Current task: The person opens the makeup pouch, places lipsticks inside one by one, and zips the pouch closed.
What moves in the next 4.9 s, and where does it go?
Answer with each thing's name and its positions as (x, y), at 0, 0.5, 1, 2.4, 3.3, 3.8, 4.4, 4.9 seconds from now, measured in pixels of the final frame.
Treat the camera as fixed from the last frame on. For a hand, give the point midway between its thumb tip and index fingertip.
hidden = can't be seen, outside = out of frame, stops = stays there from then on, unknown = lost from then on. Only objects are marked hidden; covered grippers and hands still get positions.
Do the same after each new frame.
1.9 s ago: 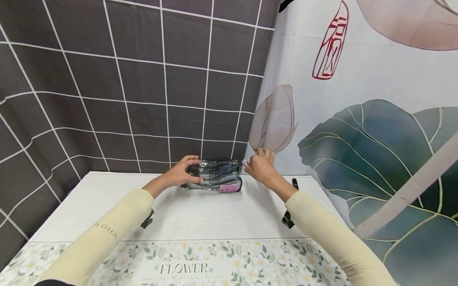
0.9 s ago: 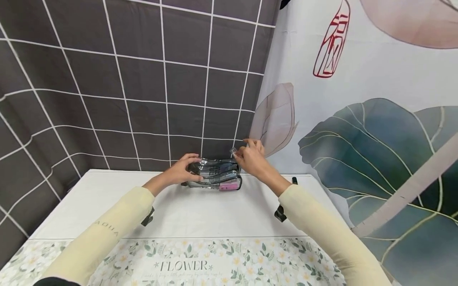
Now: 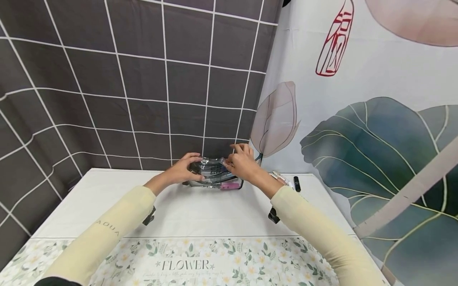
black lipstick with gold band: hidden hidden hidden hidden (267, 178) (266, 179) (264, 182) (258, 169)
right hand: (229, 166) (229, 164) (240, 160) (264, 169) (276, 182) (275, 186) (275, 188) (267, 175)

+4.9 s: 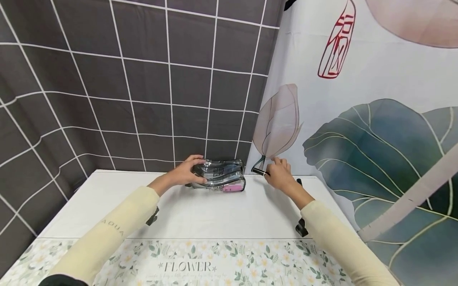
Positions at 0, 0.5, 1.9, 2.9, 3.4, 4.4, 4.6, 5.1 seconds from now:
black lipstick with gold band: (260, 172) (252, 162) (224, 164) (220, 168) (219, 170) hidden hidden hidden
right hand: (270, 177) (262, 165) (232, 164) (225, 169) (223, 170) (226, 171) (229, 169) (237, 167)

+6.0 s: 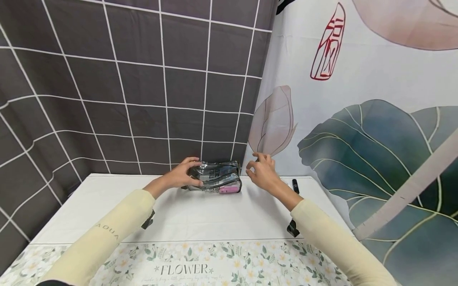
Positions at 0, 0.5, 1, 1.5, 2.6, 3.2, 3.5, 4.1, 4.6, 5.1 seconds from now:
pink lip gloss with silver cap: (276, 183) (276, 183) (276, 183) (276, 183) (276, 183) (276, 183) (274, 183) (261, 178) (248, 169) (245, 162)
right hand: (250, 171) (259, 173) (267, 174) (281, 182) (284, 186) (282, 186) (282, 189) (269, 182) (258, 173) (254, 165)

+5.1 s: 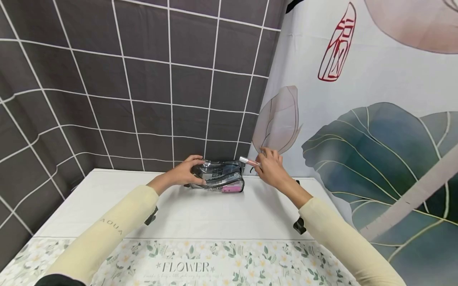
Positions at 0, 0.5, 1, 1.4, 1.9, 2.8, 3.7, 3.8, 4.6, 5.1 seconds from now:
pink lip gloss with silver cap: (249, 162) (235, 159) (225, 165) (217, 168) (213, 171) hidden hidden hidden hidden hidden
right hand: (258, 165) (245, 162) (233, 166) (226, 170) (219, 172) (226, 169) (242, 166) (245, 167) (263, 168) (271, 171)

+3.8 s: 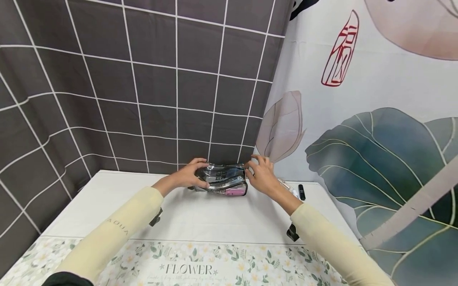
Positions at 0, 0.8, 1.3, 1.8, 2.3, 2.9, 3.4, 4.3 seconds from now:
beige lip gloss with metallic cap: (284, 185) (284, 185) (284, 185) (284, 185) (284, 185) (283, 184) (279, 187) (264, 174)
right hand: (248, 170) (267, 171) (274, 175) (285, 182) (291, 190) (293, 192) (289, 192) (271, 176)

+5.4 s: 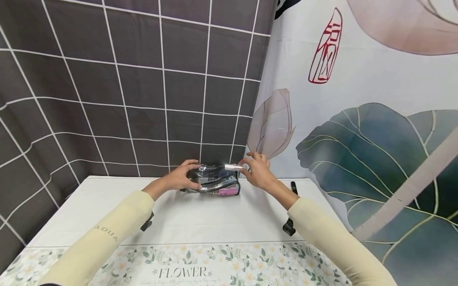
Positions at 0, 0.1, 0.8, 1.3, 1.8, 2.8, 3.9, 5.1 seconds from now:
beige lip gloss with metallic cap: (234, 168) (232, 168) (220, 171) (218, 173) hidden hidden hidden hidden
right hand: (243, 167) (240, 168) (228, 171) (226, 172) (225, 172) (241, 173) (262, 178) (296, 197)

